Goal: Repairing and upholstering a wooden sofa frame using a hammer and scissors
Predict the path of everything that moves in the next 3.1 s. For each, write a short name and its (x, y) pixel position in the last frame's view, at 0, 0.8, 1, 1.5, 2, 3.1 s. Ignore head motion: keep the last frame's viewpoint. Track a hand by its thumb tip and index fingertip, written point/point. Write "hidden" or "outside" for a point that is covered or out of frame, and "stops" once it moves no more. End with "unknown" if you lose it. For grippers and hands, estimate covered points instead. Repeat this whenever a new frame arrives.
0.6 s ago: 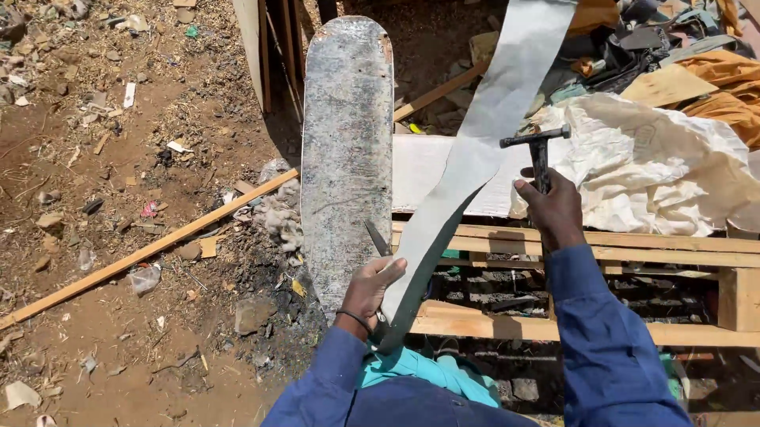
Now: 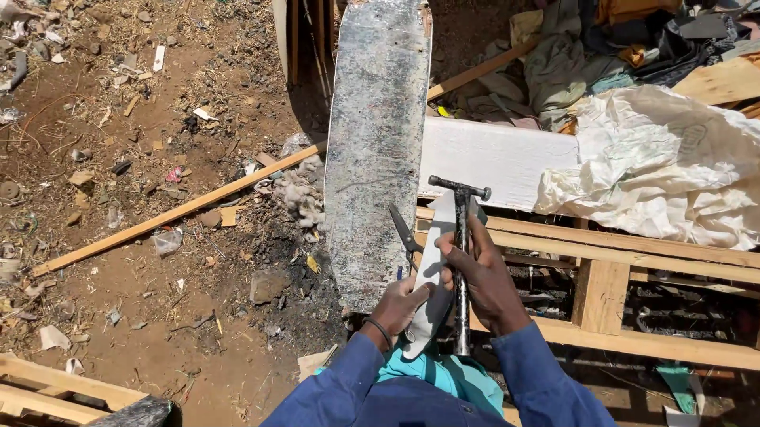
black metal hammer: (462, 243) (394, 96) stops
long grey and green upholstery strip: (435, 263) (439, 269) (457, 228) (458, 215) (452, 226) (452, 260)
scissors with dark blades: (407, 237) (407, 237) (407, 237) (407, 237) (402, 248) (384, 249)
left hand: (435, 281)/(418, 277) (432, 281)/(423, 292) (428, 315)/(431, 310) (440, 331)/(421, 340) (440, 348)/(429, 327) (446, 342)/(445, 326)
right hand: (440, 244)/(465, 216) (403, 161)/(419, 144) (414, 269)/(422, 262) (415, 270)/(434, 257) (401, 269)/(422, 256) (382, 272)/(391, 249)

